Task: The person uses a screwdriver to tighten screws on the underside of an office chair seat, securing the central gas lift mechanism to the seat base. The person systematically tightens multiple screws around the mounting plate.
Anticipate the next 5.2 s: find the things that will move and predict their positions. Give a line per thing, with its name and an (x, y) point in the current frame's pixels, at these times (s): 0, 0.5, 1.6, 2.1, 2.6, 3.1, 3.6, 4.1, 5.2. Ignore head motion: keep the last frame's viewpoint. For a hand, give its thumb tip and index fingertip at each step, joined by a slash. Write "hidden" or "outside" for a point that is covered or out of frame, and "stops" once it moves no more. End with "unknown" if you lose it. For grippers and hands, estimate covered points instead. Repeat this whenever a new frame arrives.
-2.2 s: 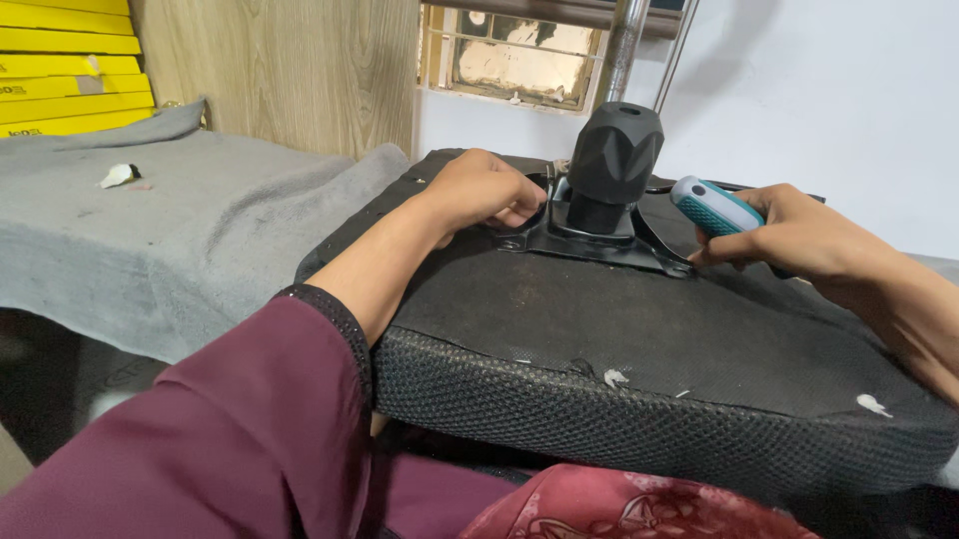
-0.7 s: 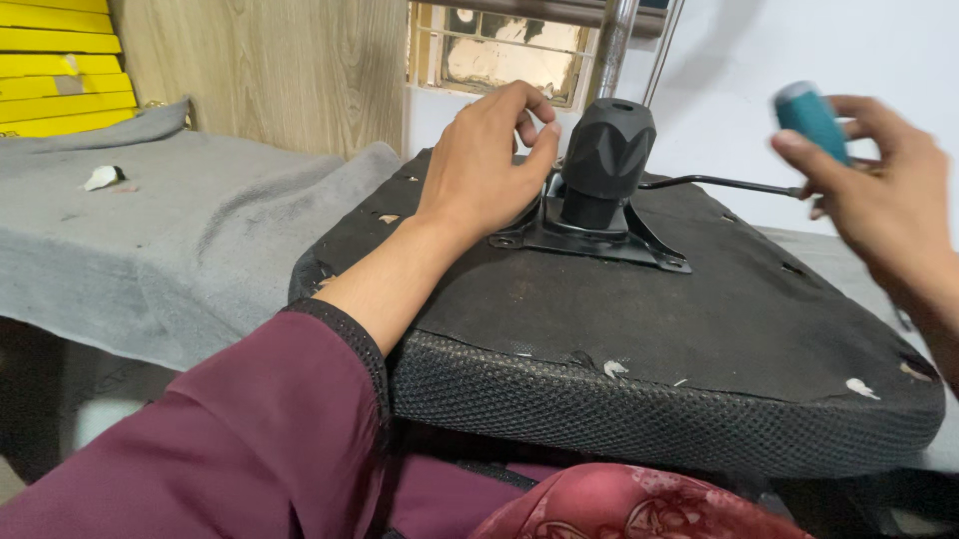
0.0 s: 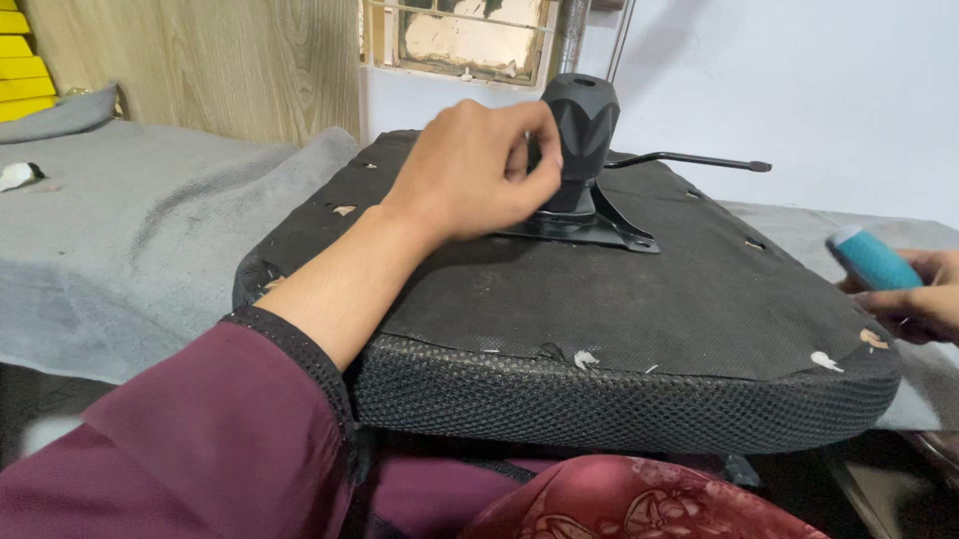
teal and grey screwdriver: (896, 281) (879, 291) (713, 167) (698, 172) (692, 174) (717, 26) (718, 39) (699, 49) (677, 51)
left hand: (552, 154)/(541, 155) (556, 193)/(533, 207) (621, 221)/(621, 208) (629, 217)/(633, 214) (641, 232)/(628, 203) (641, 229)/(637, 209) (634, 229)/(628, 193) (637, 229)/(628, 197) (639, 222)/(644, 201)
right hand: (862, 308)/(857, 287) (863, 327)/(852, 293) (648, 207)/(668, 177) (644, 209)/(648, 188) (646, 201)/(650, 176) outside outside outside outside

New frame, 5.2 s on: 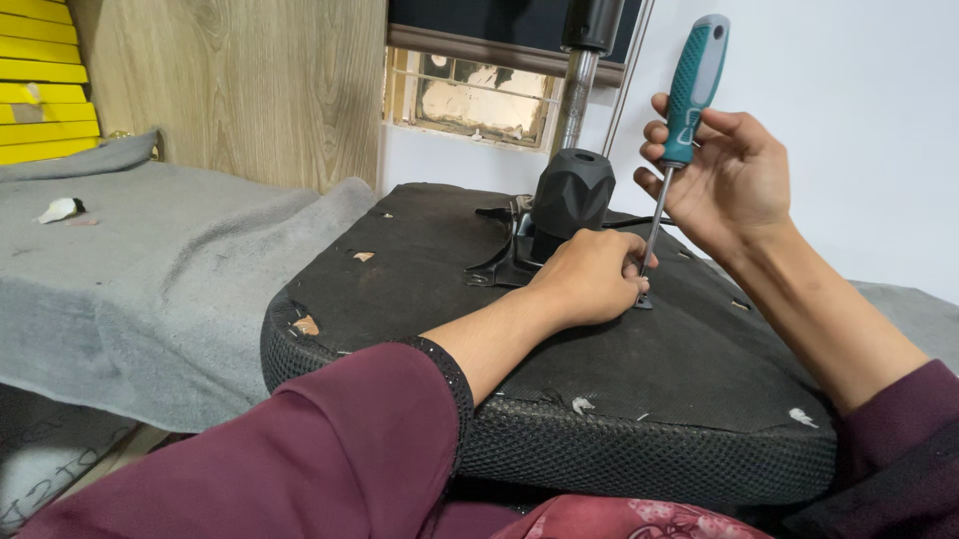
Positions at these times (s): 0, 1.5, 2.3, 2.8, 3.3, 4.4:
left hand: (641, 287)/(646, 268) (643, 281)/(647, 259) (648, 278)/(648, 264) (652, 265)/(641, 265) (652, 260)/(640, 263) (657, 257)/(640, 254)
right hand: (710, 112)/(657, 103) (720, 108)/(664, 97) (766, 82)/(667, 109) (685, 112)/(663, 109) (704, 112)/(656, 110) (706, 119)/(653, 122)

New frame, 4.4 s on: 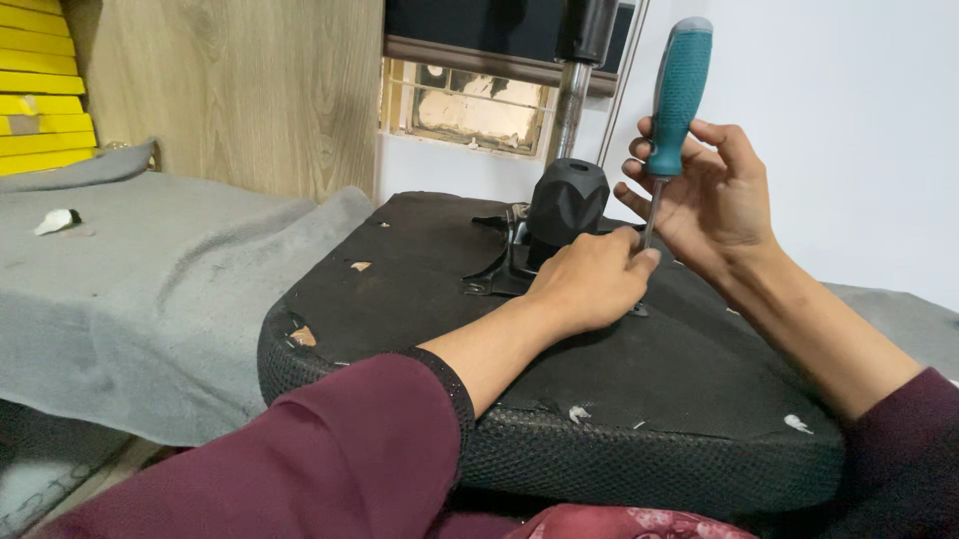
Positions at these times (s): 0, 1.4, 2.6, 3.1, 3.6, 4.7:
right hand: (696, 127)/(644, 131) (689, 123)/(632, 128) (687, 127)/(640, 124) (686, 139)/(655, 133) (692, 136)/(647, 117) (683, 148)/(655, 144)

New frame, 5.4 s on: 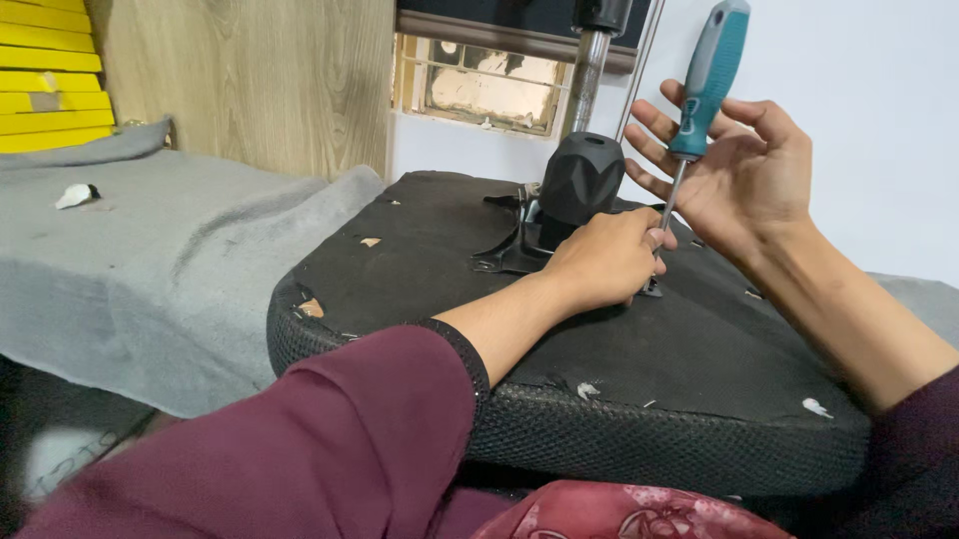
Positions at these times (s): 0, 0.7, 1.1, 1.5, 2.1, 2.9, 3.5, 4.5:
teal and grey screwdriver: (689, 142) (702, 149) (687, 143) (680, 144) (698, 152) (677, 147) (666, 150) (687, 147)
left hand: (662, 232)/(665, 242) (668, 237)/(657, 239) (675, 236)/(652, 236) (662, 236)/(654, 239) (662, 245)/(657, 249) (664, 259)/(668, 243) (658, 248)/(667, 236) (667, 251)/(656, 231)
right hand: (723, 109)/(666, 92) (753, 88)/(677, 102) (700, 113)/(687, 118) (719, 100)/(667, 99) (716, 100)/(678, 113) (725, 104)/(665, 115) (707, 121)/(661, 114) (682, 131)/(676, 114)

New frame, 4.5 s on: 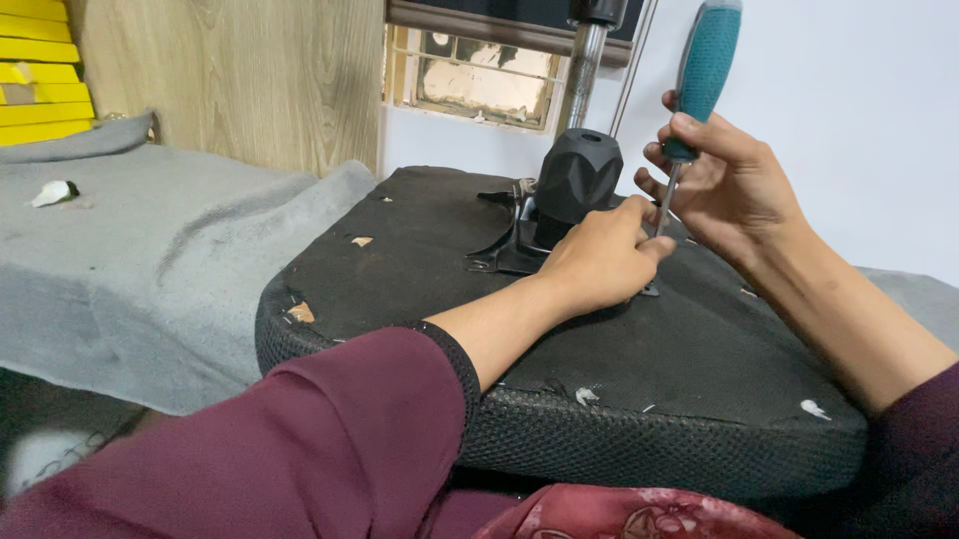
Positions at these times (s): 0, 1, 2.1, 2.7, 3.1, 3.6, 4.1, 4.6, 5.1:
left hand: (661, 246)/(650, 225) (653, 245)/(661, 233) (663, 218)/(651, 184) (676, 202)/(651, 196) (665, 197)/(657, 190) (677, 195)/(652, 194) (680, 199)/(652, 200) (662, 188)/(665, 200) (673, 193)/(649, 200)
right hand: (678, 124)/(671, 107) (701, 108)/(662, 106) (687, 104)/(677, 115) (725, 94)/(664, 105) (706, 100)/(673, 113) (702, 88)/(677, 103) (714, 109)/(661, 96) (720, 86)/(663, 90) (701, 94)/(668, 102)

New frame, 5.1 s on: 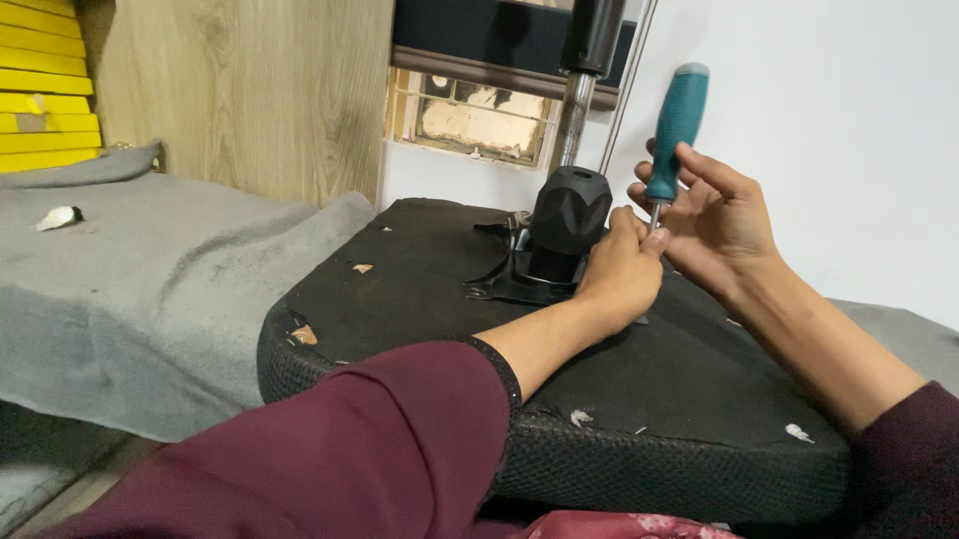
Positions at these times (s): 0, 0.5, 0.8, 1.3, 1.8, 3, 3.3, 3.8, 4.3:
left hand: (661, 231)/(640, 237) (669, 226)/(637, 230) (661, 224)/(643, 232) (661, 229)/(631, 231) (650, 245)/(640, 234) (654, 264)/(636, 235) (656, 267)/(647, 239) (663, 271)/(637, 225) (667, 249)/(646, 234)
right hand: (684, 145)/(654, 150) (676, 159)/(651, 163) (679, 161)/(645, 156) (664, 159)/(662, 161) (687, 157)/(631, 161) (673, 163)/(647, 158) (699, 165)/(641, 149) (674, 167)/(664, 167) (663, 162)/(670, 168)

